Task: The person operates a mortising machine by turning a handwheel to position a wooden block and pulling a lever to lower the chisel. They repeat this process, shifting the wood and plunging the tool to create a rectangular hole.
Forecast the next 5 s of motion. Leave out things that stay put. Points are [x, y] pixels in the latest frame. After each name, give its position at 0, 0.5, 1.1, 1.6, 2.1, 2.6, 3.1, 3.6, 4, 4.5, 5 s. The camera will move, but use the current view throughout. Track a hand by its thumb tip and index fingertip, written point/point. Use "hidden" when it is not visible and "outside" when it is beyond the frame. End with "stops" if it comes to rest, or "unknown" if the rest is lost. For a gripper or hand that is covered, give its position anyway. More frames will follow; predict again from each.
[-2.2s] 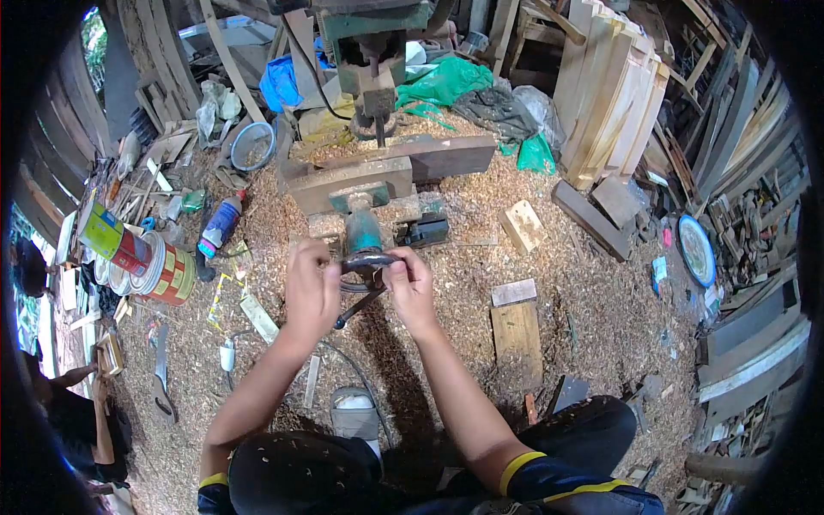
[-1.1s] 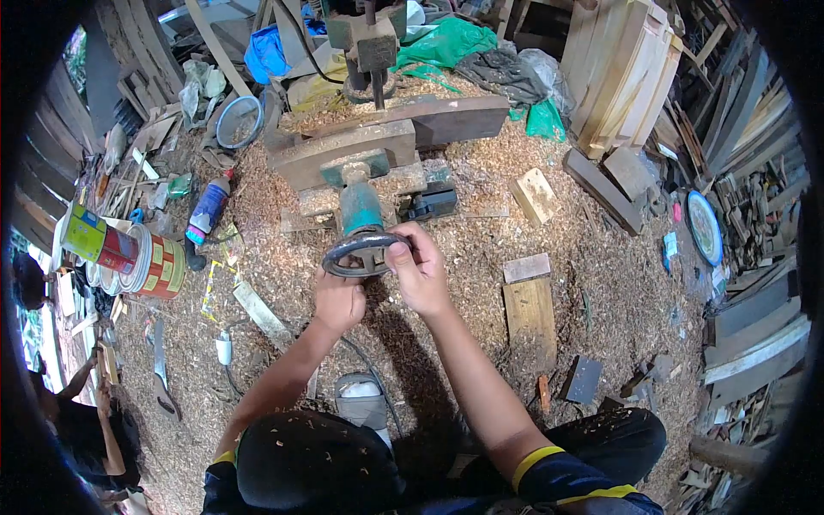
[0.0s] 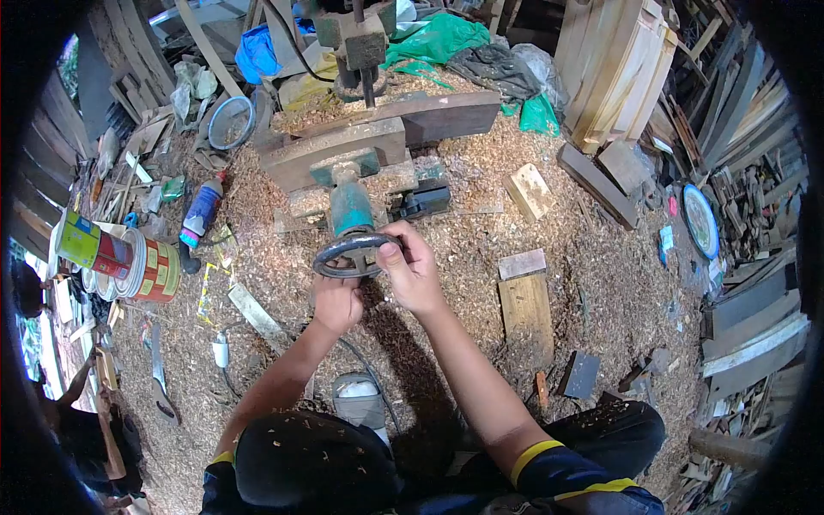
black metal handwheel: [357, 255] [356, 255] [354, 255] [355, 254] [354, 255] [373, 252] [362, 257] stops
left hand: [358, 292]/[358, 261] [358, 291]/[359, 258] [359, 295]/[355, 262] [358, 296]/[353, 263] [292, 263]/[303, 258] [356, 226]/[340, 234] [356, 233]/[344, 237] [357, 237]/[344, 240] [366, 238]/[350, 244] stops
right hand: [378, 245]/[373, 240] [378, 245]/[373, 241] [376, 246]/[372, 241] [378, 246]/[373, 242] [379, 245]/[375, 243] [422, 210]/[412, 205] unknown

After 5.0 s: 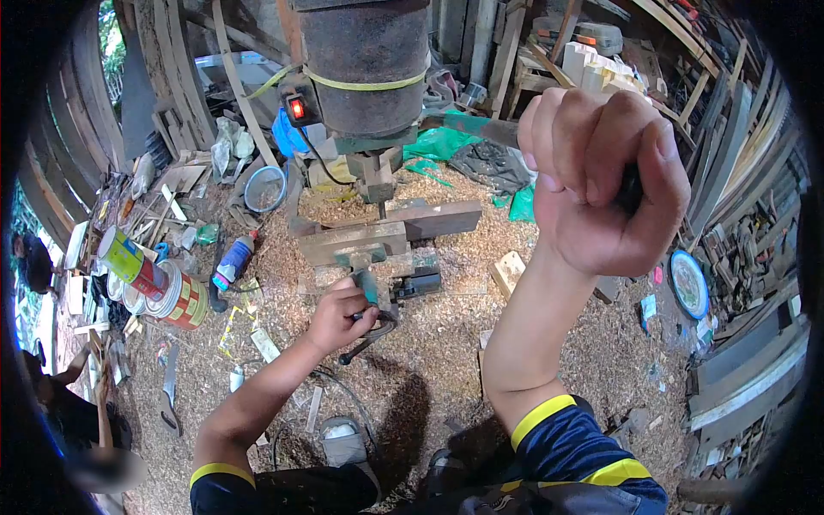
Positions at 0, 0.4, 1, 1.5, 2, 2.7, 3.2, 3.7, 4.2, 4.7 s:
long green lever with black grip: [502, 133] [501, 154] [485, 186] [468, 200] [469, 220] [490, 218] [489, 47] [445, 51] stops
mortiser motor head with chisel: [366, 67] [369, 71] [373, 82] [370, 92] [364, 94] [366, 63] [369, 41] [386, 71] stops
left hand: [376, 310]/[364, 314] [372, 308]/[358, 313] [376, 310]/[360, 315] [376, 309]/[357, 314] [376, 313]/[358, 317] [375, 308]/[362, 314] [374, 307]/[363, 311] [368, 305]/[358, 312] [312, 332]/[317, 329] [355, 337]/[352, 318]
right hand: [662, 139]/[607, 183] [643, 222]/[586, 249] [580, 325]/[545, 319] [556, 354]/[517, 342] [535, 369]/[506, 371] [566, 333]/[535, 327] outside [537, 77]/[487, 43] [363, 317]/[368, 307] [364, 314]/[374, 308]

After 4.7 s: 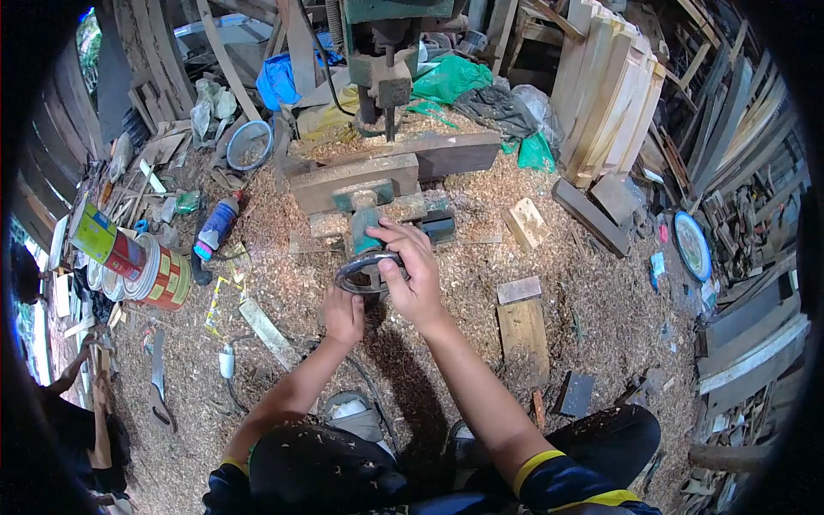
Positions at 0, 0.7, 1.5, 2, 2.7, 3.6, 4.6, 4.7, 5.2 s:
mortiser motor head with chisel: [390, 10] [390, 10] [390, 10] [390, 10] [390, 10] outside outside outside outside
left hand: [360, 296]/[355, 274] [366, 299]/[361, 272] [370, 299]/[367, 268] [315, 259]/[325, 262] [371, 227]/[357, 236] [382, 242]/[366, 253] [377, 244]/[363, 252] stops
right hand: [379, 259]/[389, 251] [379, 260]/[387, 252] [378, 260]/[387, 253] [378, 261]/[381, 249] [497, 89]/[489, 80] unknown

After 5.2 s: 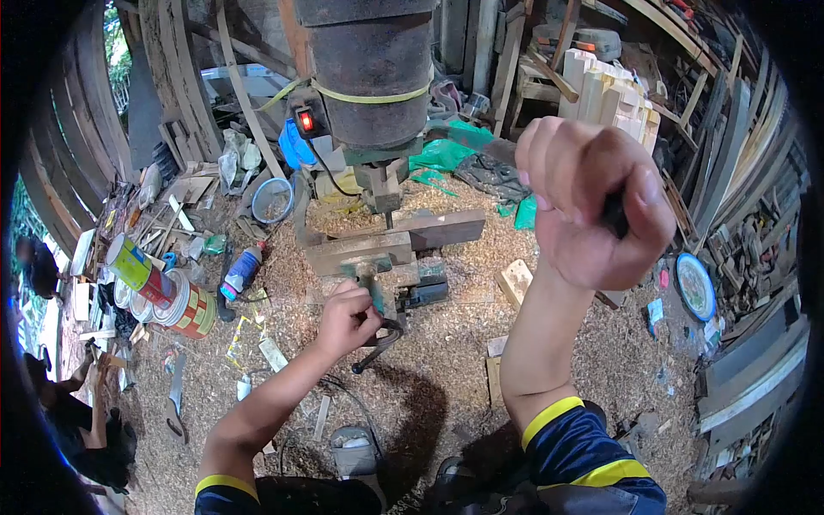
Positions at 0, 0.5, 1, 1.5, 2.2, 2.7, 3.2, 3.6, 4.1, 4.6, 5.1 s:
long green lever with black grip: [500, 149] [476, 167] [470, 207] [472, 225] [502, 91] outside stops
mortiser motor head with chisel: [372, 75] [375, 89] [372, 110] [371, 99] [372, 60] [384, 100] stops
left hand: [372, 314]/[364, 315] [371, 311]/[362, 314] [373, 311]/[365, 314] [373, 311]/[363, 314] [370, 312]/[365, 314] [373, 311]/[363, 315] [334, 340]/[335, 339] [368, 345]/[367, 325] [373, 352]/[369, 326] [377, 359]/[376, 337] [340, 338]/[347, 329]
right hand: [658, 187]/[578, 207] [612, 300]/[555, 296] [526, 349]/[518, 354] [533, 371]/[510, 353] [663, 29]/[567, 25] [529, 62]/[477, 37] [381, 325]/[387, 315] [380, 325]/[386, 319] stops

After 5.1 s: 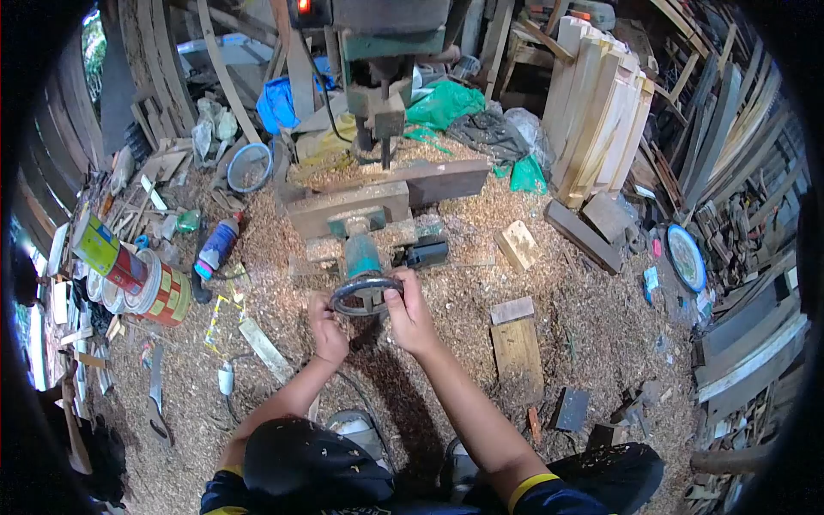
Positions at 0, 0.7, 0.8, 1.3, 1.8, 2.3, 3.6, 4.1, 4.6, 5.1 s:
black metal handwheel: [367, 295] [380, 297] [380, 295] [376, 287] [377, 289] [375, 285] stops
long green lever with black grip: outside outside outside outside outside outside [534, 12] [512, 79] [491, 135] [491, 131]
mortiser motor head with chisel: [391, 23] [391, 23] [391, 23] outside outside outside outside [386, 22] [381, 49] [386, 27]
left hand: [331, 309]/[338, 298] [388, 269]/[370, 270] [389, 272]/[370, 272] [383, 273]/[370, 278] stops
right hand: [386, 290]/[389, 284] [528, 20]/[509, 15] outside unknown

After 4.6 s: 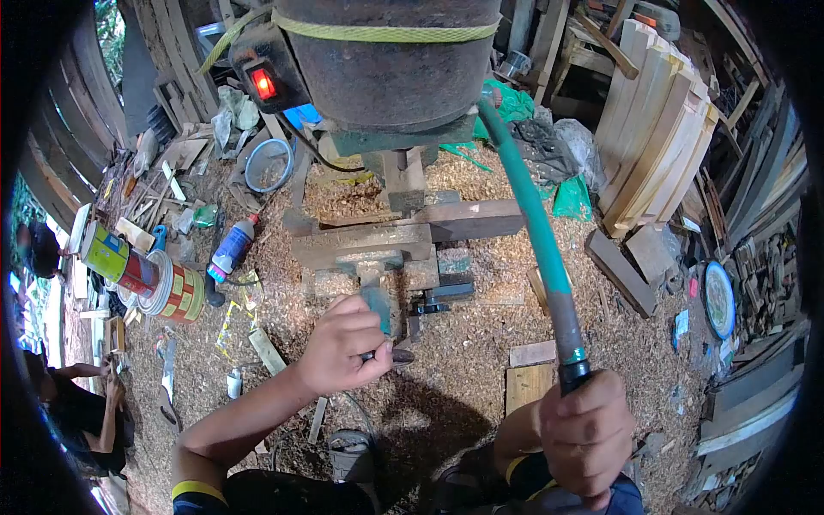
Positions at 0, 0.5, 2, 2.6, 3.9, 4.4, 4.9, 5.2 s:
black metal handwheel: [380, 355] [374, 359] [363, 353] [371, 361] [378, 370] [374, 369] stops
long green lever with black grip: [541, 238] [538, 304] [495, 263] [479, 224] outside outside hidden hidden
mortiser motor head with chisel: [393, 62] [339, 35] [475, 63] [429, 53] outside [393, 67] stops
left hand: [388, 347]/[370, 351] [383, 345]/[367, 353] [380, 363]/[360, 353] [378, 367]/[368, 355] [370, 350]/[362, 345] [358, 361]/[358, 346] [338, 367]/[348, 346] [337, 367]/[347, 347]
right hand: [606, 502]/[562, 469] [678, 489]/[519, 460] [499, 307]/[511, 280] [474, 288]/[496, 270] unknown

